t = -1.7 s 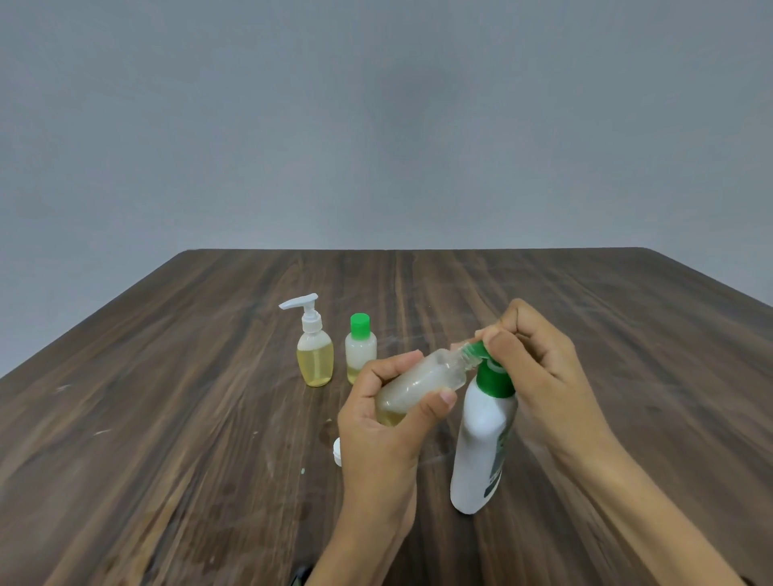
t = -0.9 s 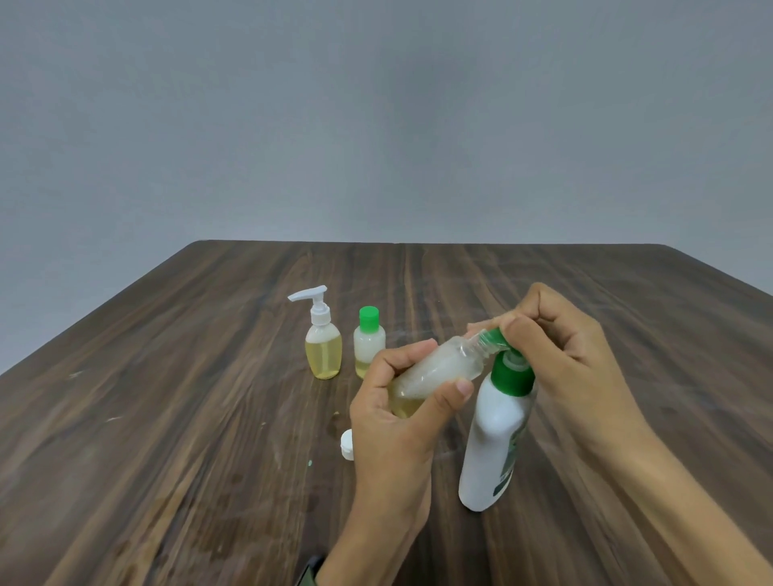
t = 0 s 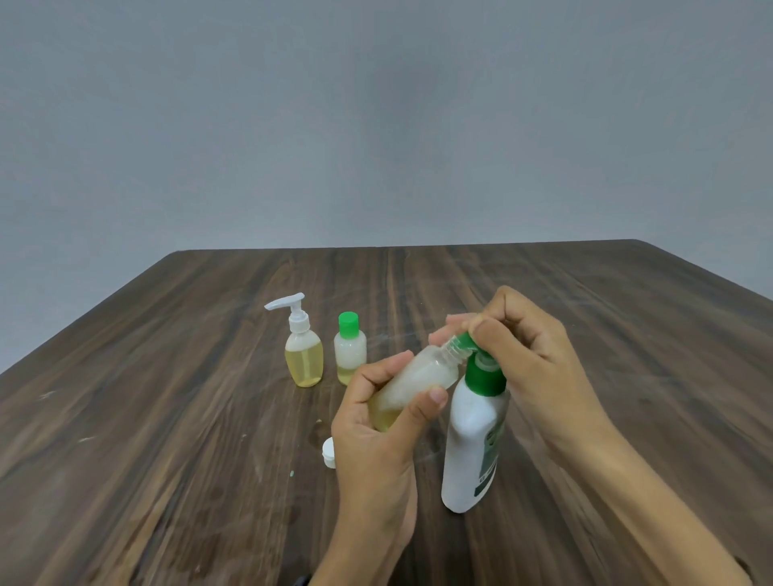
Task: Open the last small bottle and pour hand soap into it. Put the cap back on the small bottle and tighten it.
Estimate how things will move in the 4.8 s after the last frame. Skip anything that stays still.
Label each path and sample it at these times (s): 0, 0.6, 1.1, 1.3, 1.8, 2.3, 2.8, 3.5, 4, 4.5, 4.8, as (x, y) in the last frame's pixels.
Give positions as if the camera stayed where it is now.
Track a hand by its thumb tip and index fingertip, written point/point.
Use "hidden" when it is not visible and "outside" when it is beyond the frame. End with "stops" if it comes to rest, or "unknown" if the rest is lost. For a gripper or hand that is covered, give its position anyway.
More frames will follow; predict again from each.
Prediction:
white hand soap bottle with green pump: (475, 435) (479, 437) (480, 441) (479, 438) (474, 438) (476, 444) (477, 444) (423, 490) stops
small clear bottle with red label: (414, 384) (415, 382) (415, 381) (417, 378) (413, 379) (411, 385) (416, 380) (260, 422) (286, 434) (292, 446) (283, 458)
small white cap: (330, 452) (330, 452) (330, 452) (330, 452) (330, 452) (330, 452) (330, 452) (326, 455) (300, 385) (305, 401) (298, 407)
left hand: (452, 397)/(416, 360) (455, 393)/(418, 358) (447, 389)/(417, 358) (445, 389)/(416, 358) (436, 388)/(409, 359) (439, 393)/(408, 360) (456, 392)/(415, 361) (245, 440)/(256, 399) (277, 446)/(286, 408) (284, 452)/(302, 421) (266, 462)/(304, 426)
right hand: (467, 328)/(481, 352) (477, 329)/(490, 352) (470, 324)/(487, 348) (474, 322)/(490, 347) (464, 320)/(478, 344) (464, 323)/(478, 350) (469, 320)/(484, 346) (323, 444)/(312, 422) (310, 396)/(276, 381) (302, 406)/(309, 398) (290, 414)/(301, 408)

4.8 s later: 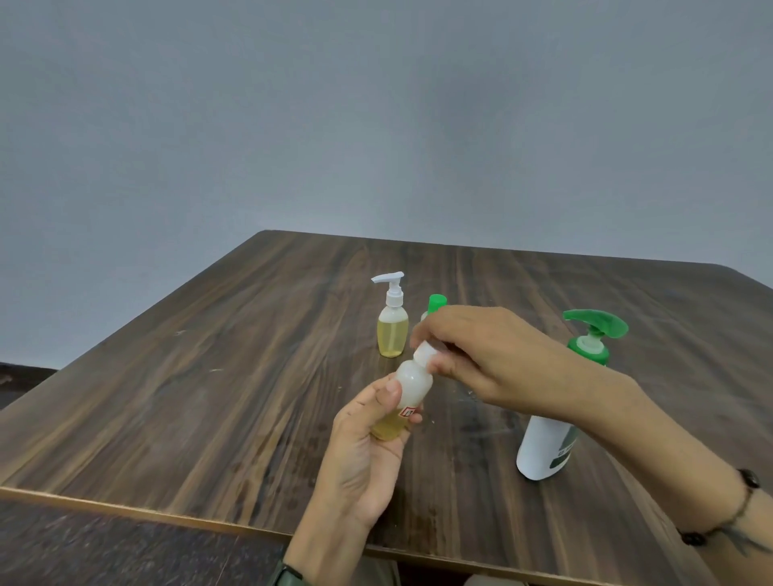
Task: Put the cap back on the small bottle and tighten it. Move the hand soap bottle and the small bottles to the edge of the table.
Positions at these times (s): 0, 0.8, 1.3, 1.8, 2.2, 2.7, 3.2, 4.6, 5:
white hand soap bottle with green pump: (556, 425) (556, 425) (556, 425) (556, 425) (556, 425) (556, 425) (615, 439) (396, 201) (390, 207)
small clear bottle with red label: (405, 395) (401, 389) (402, 394) (430, 369) (439, 369) stops
small white cap: (426, 354) (429, 324) (423, 353) (432, 334) (436, 338) (447, 335) stops
left hand: (409, 388)/(420, 375) (399, 370)/(417, 365) (404, 372)/(419, 369) (406, 378)/(396, 359) (408, 391)/(406, 367) (544, 442)/(524, 381) (591, 409)/(557, 364) (399, 215)/(398, 204) (401, 221)/(386, 209)
right hand: (422, 358)/(423, 358) (418, 304)/(427, 328) (419, 357)/(397, 346) (438, 336)/(420, 323) (446, 334)/(430, 319) (635, 421)/(619, 427) (597, 320)/(607, 288) (399, 162)/(384, 162) (394, 186)/(387, 182)

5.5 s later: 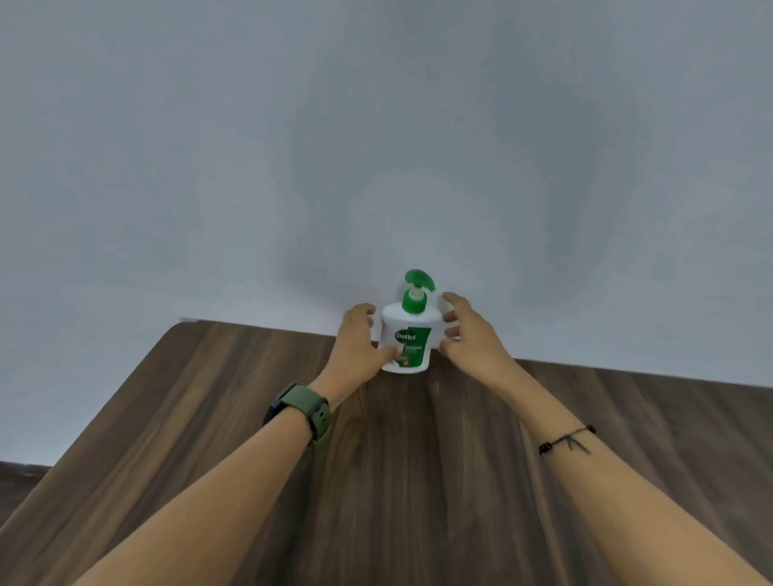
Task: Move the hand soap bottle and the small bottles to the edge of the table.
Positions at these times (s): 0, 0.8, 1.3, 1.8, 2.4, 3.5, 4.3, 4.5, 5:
small clear bottle with white pump: outside outside outside (480, 372) (469, 346) stops
small bottle with green cap: outside outside outside hidden hidden outside (539, 352) (533, 350) (565, 372)
left hand: (399, 349)/(376, 312) outside outside (481, 381)/(483, 369) (467, 364)/(465, 344) outside (518, 372)/(524, 352) (522, 385)/(513, 346) outside
right hand: (437, 340)/(439, 294) outside outside (508, 381)/(484, 352) (480, 358)/(471, 347) outside (528, 368)/(524, 358) (524, 366)/(522, 354) outside

